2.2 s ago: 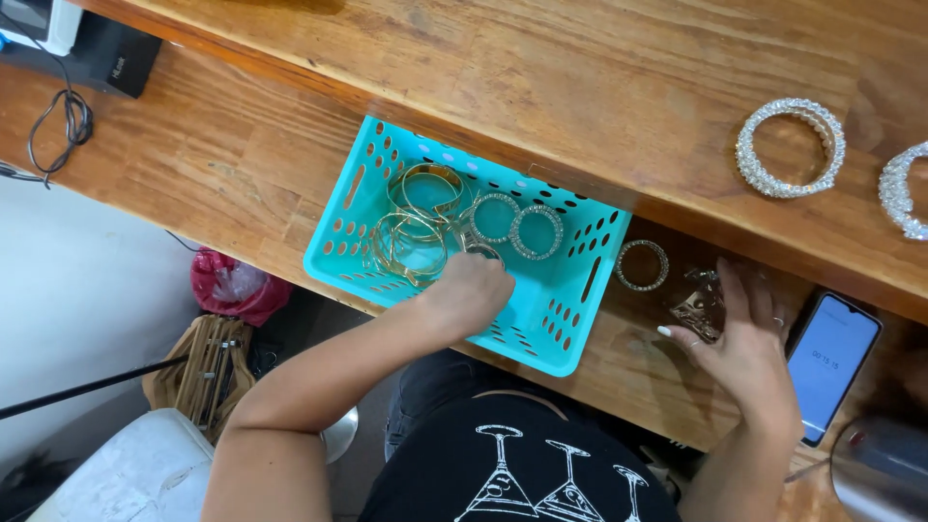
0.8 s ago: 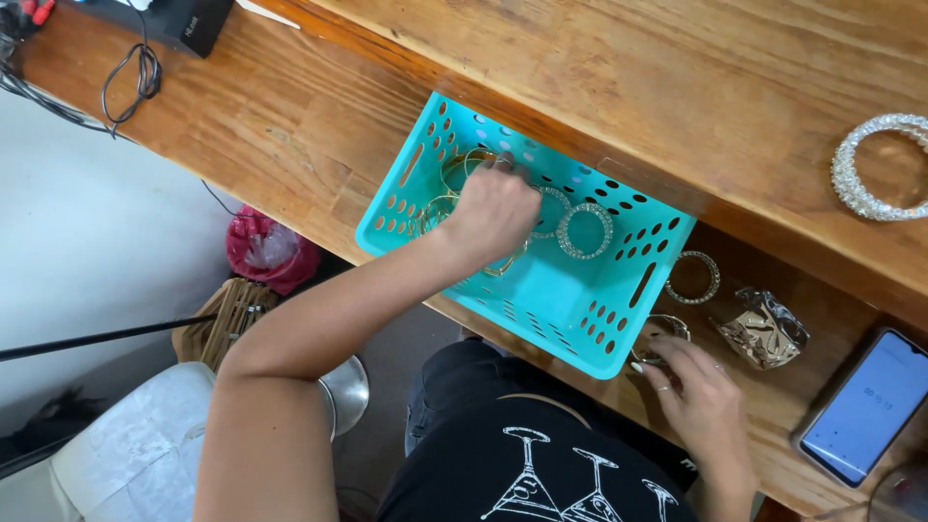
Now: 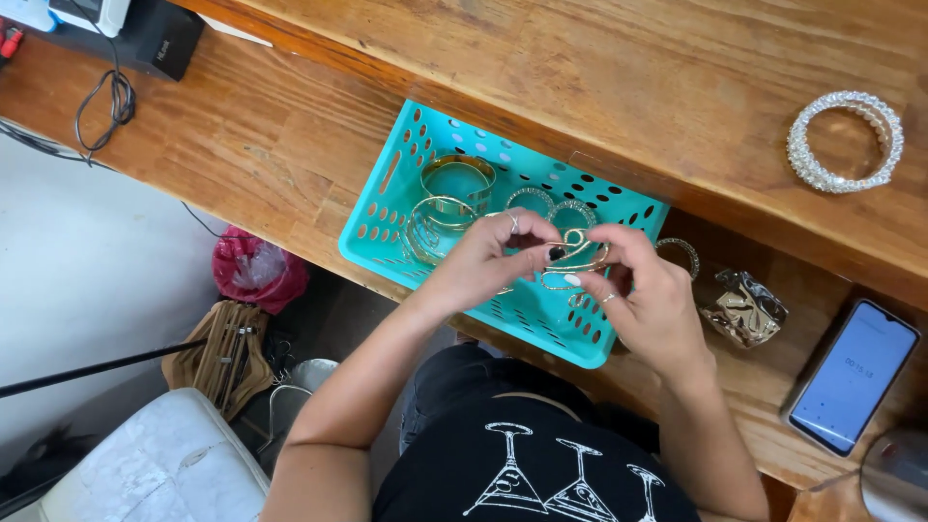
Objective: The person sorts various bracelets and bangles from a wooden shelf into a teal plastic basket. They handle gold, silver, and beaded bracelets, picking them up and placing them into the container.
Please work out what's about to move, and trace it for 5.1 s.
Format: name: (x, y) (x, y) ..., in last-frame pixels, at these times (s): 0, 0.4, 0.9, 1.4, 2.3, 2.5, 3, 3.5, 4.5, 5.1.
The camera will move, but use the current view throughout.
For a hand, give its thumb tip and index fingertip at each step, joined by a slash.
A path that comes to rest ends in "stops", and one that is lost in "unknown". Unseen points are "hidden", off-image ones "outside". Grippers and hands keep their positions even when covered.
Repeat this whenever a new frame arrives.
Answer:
gold wire swirl cuff: (576, 252) (748, 377) (699, 339) stops
gold zigzag cuff: (496, 238) (496, 238) (496, 238) (512, 271) (721, 343) (791, 392) (793, 366) (679, 247) (680, 257) (680, 257)
gold wire squiggle cuff: (439, 235) (439, 235) (439, 235) (439, 235) (439, 235) (439, 235) (507, 262) (544, 277) (646, 365) (773, 370)
left hand: (555, 253)/(558, 239) (483, 258)/(519, 244) (476, 245)/(489, 243) (484, 264)/(478, 267) (555, 245)/(575, 206) (527, 278)/(546, 241) (483, 233)/(493, 244) (506, 237)/(515, 211) (619, 307)/(626, 295) (527, 271)/(523, 228)
right hand: (580, 278)/(599, 231) (741, 422)/(795, 396) (688, 379)/(723, 345) (699, 388)/(712, 377) (787, 408)/(777, 381) (845, 477)/(827, 454) (812, 417)/(809, 400) (700, 273)/(694, 264) (650, 438)/(669, 398) (793, 370)/(811, 356)

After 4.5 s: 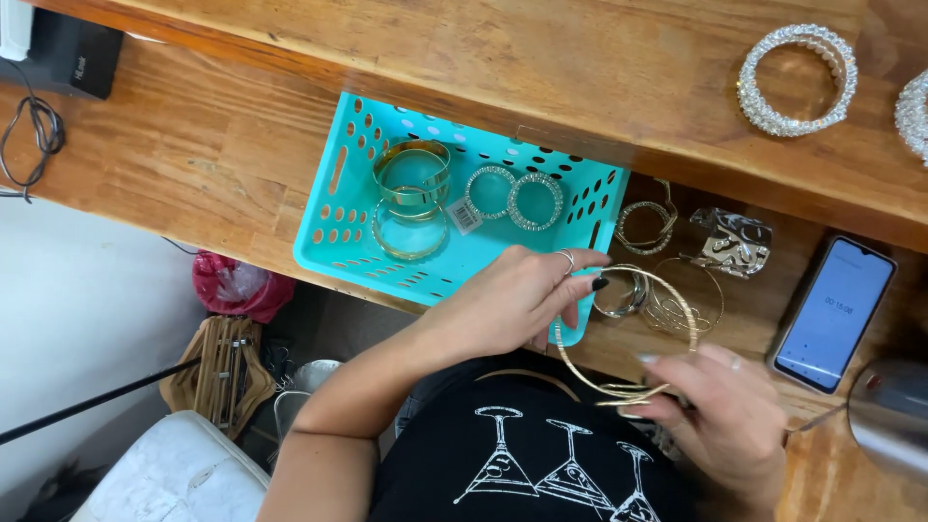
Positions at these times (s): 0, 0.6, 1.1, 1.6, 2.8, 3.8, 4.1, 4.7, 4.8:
gold wire squiggle cuff: (626, 336) (760, 316) (768, 278) stops
slim rhinestone bracelet: (492, 191) (492, 191) (492, 191) (492, 191) (496, 206) (589, 315) (595, 329) (627, 380) (623, 370)
left hand: (591, 282)/(599, 266) (497, 254)/(489, 209) (480, 264)/(498, 221) (596, 229)/(597, 219) (467, 212)/(483, 219) (574, 318)/(589, 303) (573, 319)/(595, 308) (570, 355)/(604, 306) (560, 332)/(593, 297)
right hand: (639, 408)/(654, 364) (779, 314)/(796, 297) (774, 294)/(790, 269) (832, 188)/outside (849, 203)/(887, 169) (799, 189)/(819, 150) (728, 355)/(727, 283) (636, 404)/(638, 387) (623, 393)/(623, 378)

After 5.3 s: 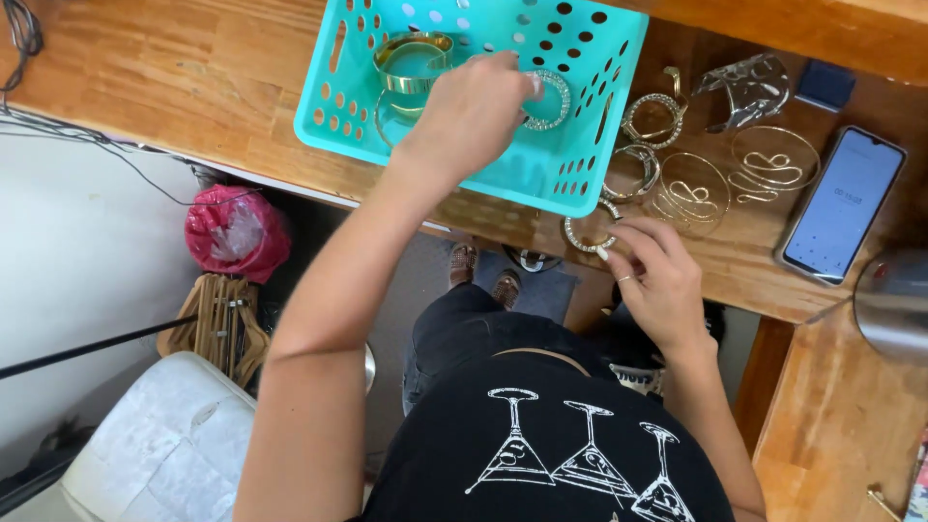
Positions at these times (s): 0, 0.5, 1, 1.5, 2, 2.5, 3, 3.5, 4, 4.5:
thick rhinestone bracelet: (544, 100) (557, 88) (677, 292) (659, 228) (645, 222) stops
gold buckle cuff: (413, 64) (413, 64) (413, 64) (413, 64) (413, 64) (433, 46) (461, 21) (730, 226) (719, 228) (713, 210)
gold leaf cuff: (405, 119) (405, 119) (405, 119) (405, 119) (405, 119) (405, 119) (405, 119) (405, 119) (405, 119) (422, 106)
left hand: (500, 103)/(532, 95) (519, 93)/(550, 93) (626, 307)/(636, 305) (662, 427)/(680, 359) (570, 250)/(563, 247) (428, 56)/(430, 66) (453, 84)/(428, 85) (556, 202)/(584, 118) (398, 89)/(415, 93) (380, 75)/(405, 71)
right hand: (610, 250)/(610, 231) (704, 264)/(704, 260) (704, 328)/(698, 300) (646, 253)/(647, 250) (687, 304)/(687, 302) (604, 264)/(604, 265) (594, 209)/(597, 192) (717, 275)/(741, 272) (699, 256)/(708, 256) (707, 250)/(723, 238)

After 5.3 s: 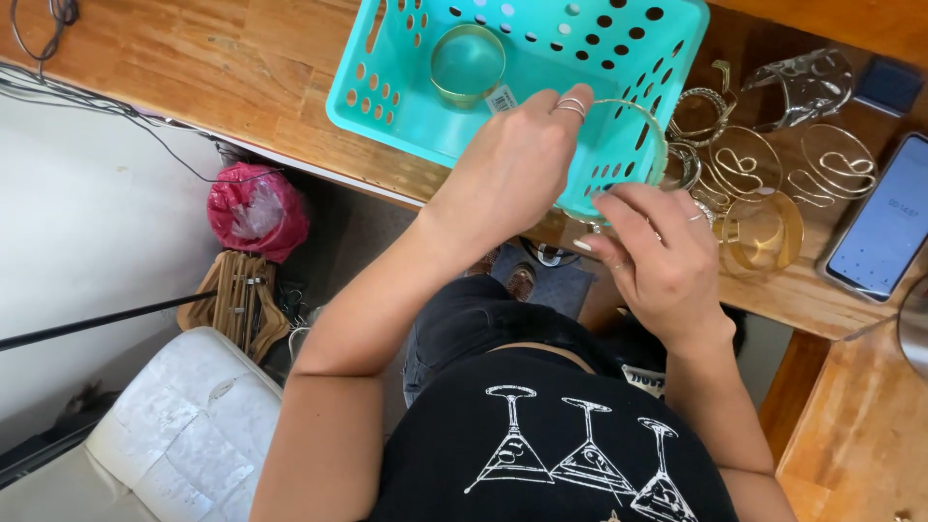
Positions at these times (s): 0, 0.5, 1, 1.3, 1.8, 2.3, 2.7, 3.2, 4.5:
teal plastic basket: (516, 84) (516, 84) (516, 84) (516, 84) (516, 84) (516, 84) (516, 84) (510, 77) (418, 16)
slim rhinestone bracelet: (621, 227) (621, 227) (621, 227) (621, 227) (621, 227) (621, 227) (621, 227) hidden (665, 203)
gold leaf cuff: (612, 162) (743, 248) (711, 222) (807, 248) (799, 269) (809, 247) (809, 247) (809, 247) hidden
plain gold bangle: (468, 65) (468, 65) (455, 67) (539, 73) (673, 272) (671, 237) (678, 294) (491, 110) (420, 64)
left hand: (535, 138)/(580, 82) (458, 128)/(463, 90) (425, 94)/(441, 111) (505, 156)/(529, 143) (627, 313)/(633, 313) (638, 276)/(642, 282) (631, 331)/(647, 326) (466, 168)/(482, 165) (310, 59)/(298, 62)
right hand: (594, 241)/(604, 201) (758, 267)/(759, 285) (697, 253)/(698, 253) (810, 281)/(810, 285) (788, 289)/(793, 296) (824, 292)/(864, 275) (747, 345)/(747, 300) (571, 231)/(574, 200) (658, 249)/(667, 250)

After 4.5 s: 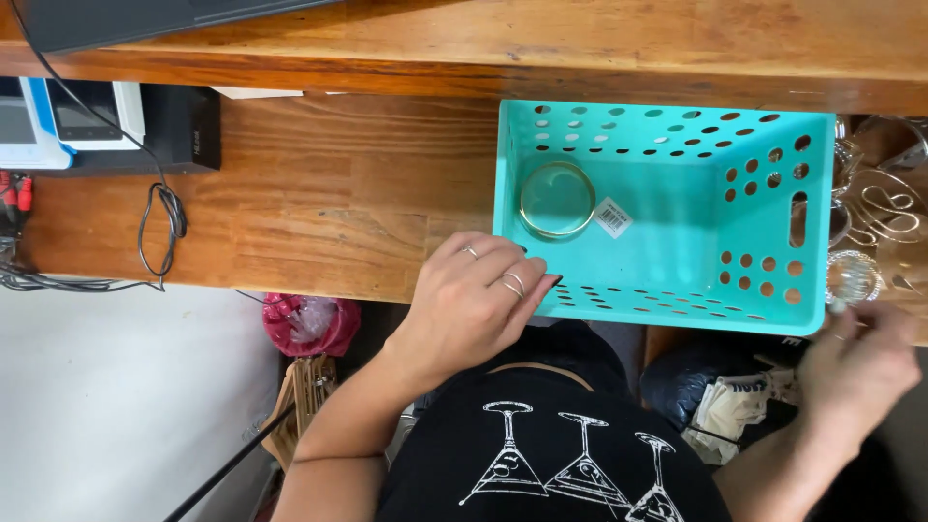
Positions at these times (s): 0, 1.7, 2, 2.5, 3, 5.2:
teal plastic basket: (663, 215) (639, 209) stops
polished silver bangle: (838, 220) (862, 287) (595, 233) (565, 236) (538, 239) (522, 244)
slim rhinestone bracelet: (853, 277) (601, 203) stops
thick rhinestone bracelet: (846, 283) (846, 283) (846, 283) (846, 275) (835, 280) (572, 248)
left hand: (555, 274)/(534, 275) (555, 271)/(558, 246) (572, 278)/(568, 261) (531, 247)/(531, 269) (515, 244)/(528, 253) (492, 289)/(510, 281)
right hand: (841, 314)/(852, 313) (860, 313)/(867, 297) (595, 281)/(595, 272) (806, 281)/(817, 304) (822, 318)/(837, 312) (675, 222)/(674, 203)

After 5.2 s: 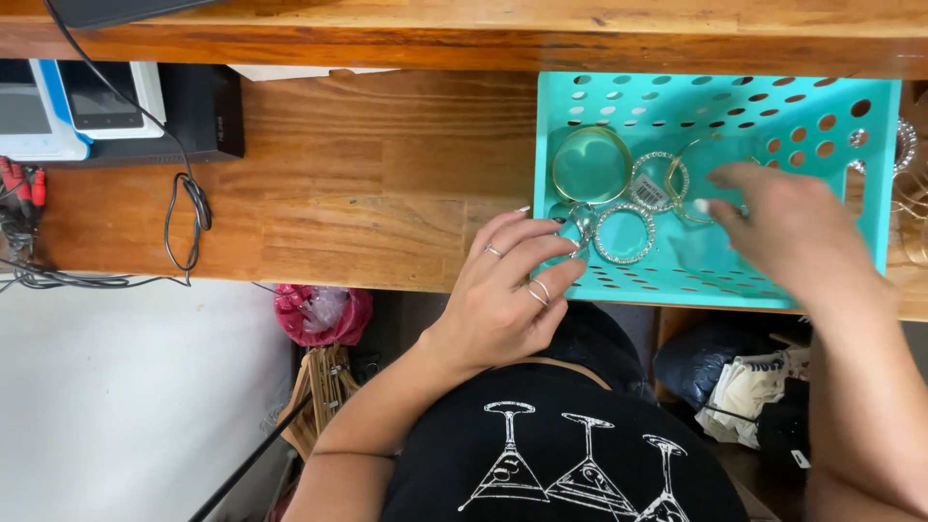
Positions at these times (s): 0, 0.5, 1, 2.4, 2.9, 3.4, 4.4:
gold wire swirl cuff: hidden hidden hidden hidden (713, 239) (691, 179) (703, 143)
gold buckle cuff: hidden hidden hidden outside outside outside (678, 252)
left hand: (555, 276)/(577, 268) (542, 275)/(568, 275) (571, 293)/(581, 269) (628, 284)/(651, 257) (718, 290)/(697, 278) (668, 195)/(661, 175) (643, 262)/(663, 193)

